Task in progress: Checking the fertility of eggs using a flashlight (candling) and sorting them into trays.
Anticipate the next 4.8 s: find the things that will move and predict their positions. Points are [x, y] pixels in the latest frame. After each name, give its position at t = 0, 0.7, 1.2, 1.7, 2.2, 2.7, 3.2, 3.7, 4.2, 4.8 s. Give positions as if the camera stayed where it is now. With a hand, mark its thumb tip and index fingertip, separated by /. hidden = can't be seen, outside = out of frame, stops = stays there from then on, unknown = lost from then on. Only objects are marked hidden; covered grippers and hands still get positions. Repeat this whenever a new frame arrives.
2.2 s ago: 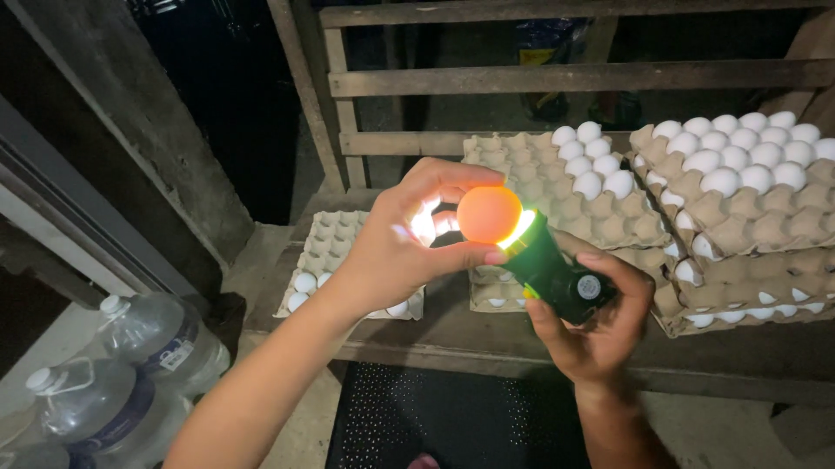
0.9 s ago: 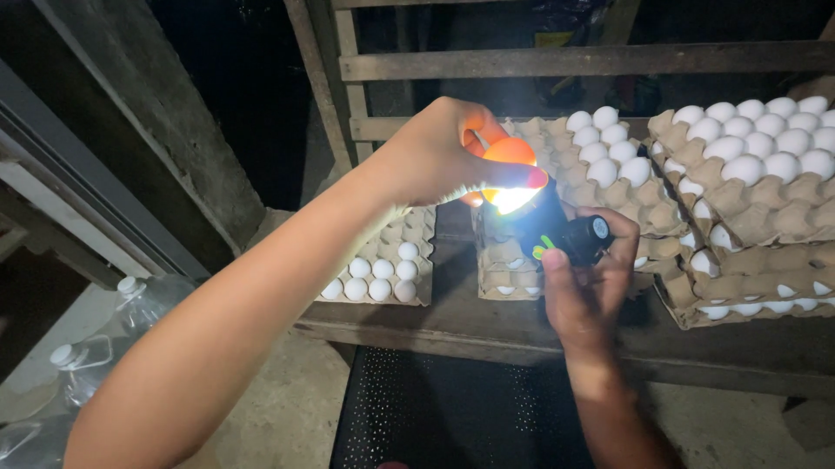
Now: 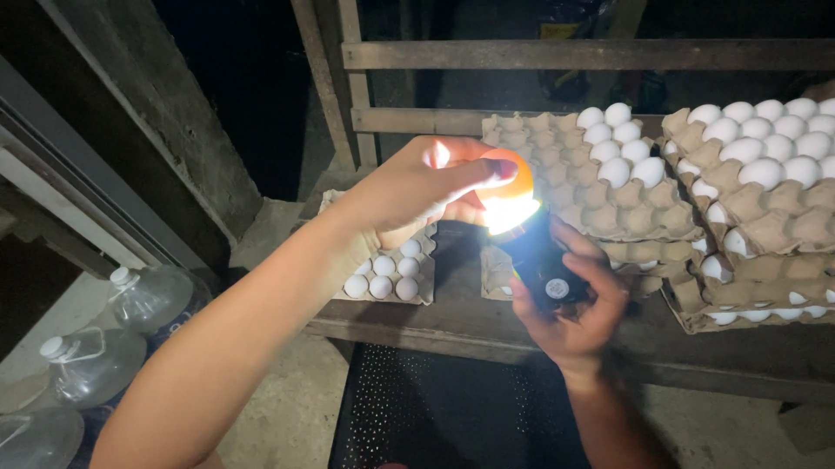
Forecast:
black flashlight with orange rim: [539, 258] [540, 231] [543, 227] [538, 226] [539, 226] [539, 225] [537, 224] [655, 212] [665, 221] [666, 221]
white egg: [504, 180] [432, 197] [392, 228] [387, 239] [388, 246] stops
left hand: [512, 171]/[515, 173] [437, 206]/[436, 179] [402, 236]/[392, 224] [398, 250]/[390, 232] [393, 254]/[391, 235] [392, 253]/[390, 237] [405, 240]/[393, 229] [558, 182]/[550, 151] [609, 187]/[605, 162] [603, 185]/[607, 153]
right hand: [510, 292]/[576, 258] [528, 257]/[565, 223] [530, 246]/[562, 215] [525, 248]/[556, 218] [525, 248]/[556, 217] [526, 248]/[555, 215] [523, 244]/[551, 212] [636, 227]/[684, 212] [649, 234]/[690, 217] [650, 233]/[689, 214]

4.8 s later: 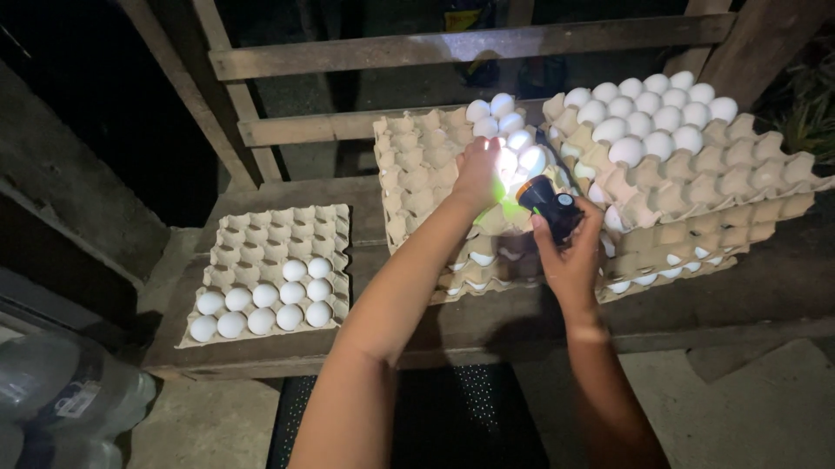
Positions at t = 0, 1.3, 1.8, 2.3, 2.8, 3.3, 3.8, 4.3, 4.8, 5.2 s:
black flashlight with orange rim: [549, 207] [462, 274] [438, 280] [421, 286] [401, 292] [374, 295] [439, 194] [463, 194] stops
white egg: [505, 160] [339, 247] [281, 266] [214, 293] [199, 297] [234, 286] [259, 249] [269, 260] [274, 269] [274, 270]
left hand: [500, 172]/[499, 139] [396, 246]/[403, 197] [374, 262]/[371, 203] [346, 281]/[342, 211] [335, 286]/[328, 215] [315, 287]/[313, 232] [291, 248]/[274, 227] [289, 268]/[281, 246] [287, 274]/[286, 254] [285, 276]/[285, 257]
right hand: [536, 221]/[568, 197] [451, 305]/[494, 264] [422, 310]/[466, 269] [408, 319]/[447, 281] [386, 326]/[424, 286] [369, 328]/[392, 286] [430, 219]/[451, 183] [454, 212]/[473, 177] stops

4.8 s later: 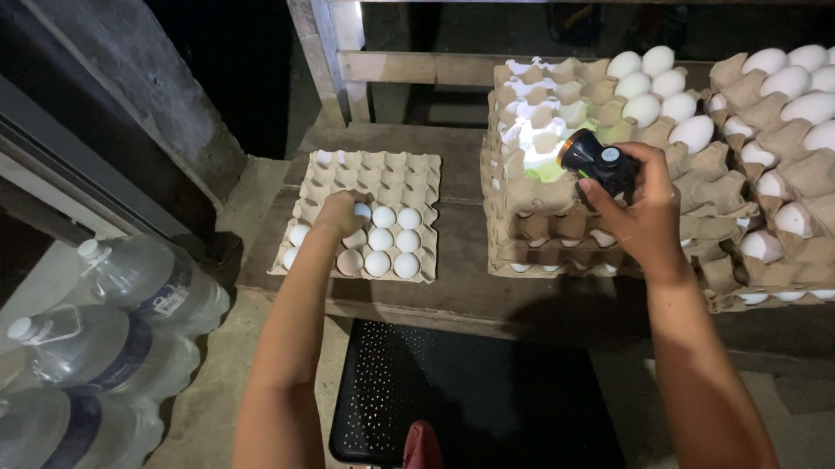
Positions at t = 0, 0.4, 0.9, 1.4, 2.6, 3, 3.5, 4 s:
black flashlight with orange rim: [599, 162] [595, 161] [597, 162] [587, 165] [692, 157] [697, 159] [700, 157] [653, 141]
white egg: [641, 111] [641, 111] [641, 111] [641, 111] [641, 111] [640, 93] [652, 98] [616, 133]
left hand: [365, 221]/[365, 201] [361, 222]/[363, 204] [366, 218]/[364, 203] [389, 188]/[388, 167] [603, 139]/[620, 96] [606, 111]/[611, 93] [621, 113]/[616, 79] [572, 142]/[557, 110]
right hand: [586, 182]/[615, 148] [582, 181]/[614, 148] [582, 183]/[611, 151] [570, 187]/[599, 150] [675, 159]/[721, 140] [680, 159]/[723, 143] [682, 157]/[727, 139] [656, 143]/[700, 112]

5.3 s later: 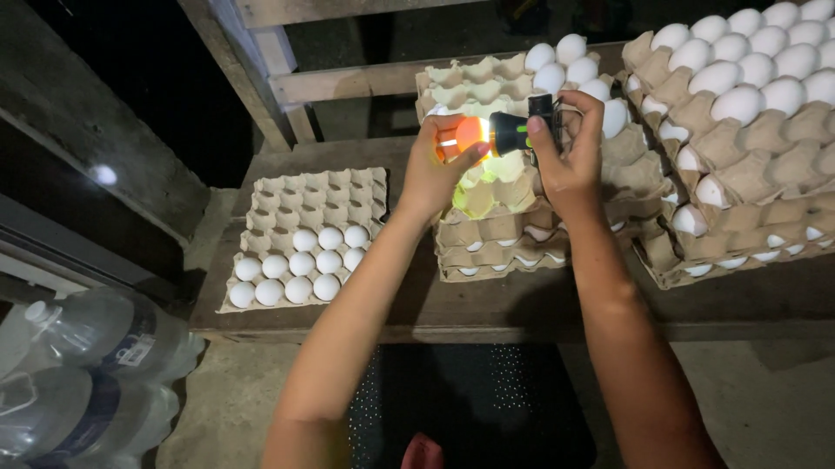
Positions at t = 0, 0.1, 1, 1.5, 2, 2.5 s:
white egg: [468, 135] [468, 136] [413, 138] [260, 215] [275, 237] [275, 236]
left hand: [485, 146]/[464, 123] [483, 146]/[464, 124] [426, 144]/[407, 115] [277, 218]/[260, 206] [294, 240]/[273, 226] [295, 240]/[274, 227]

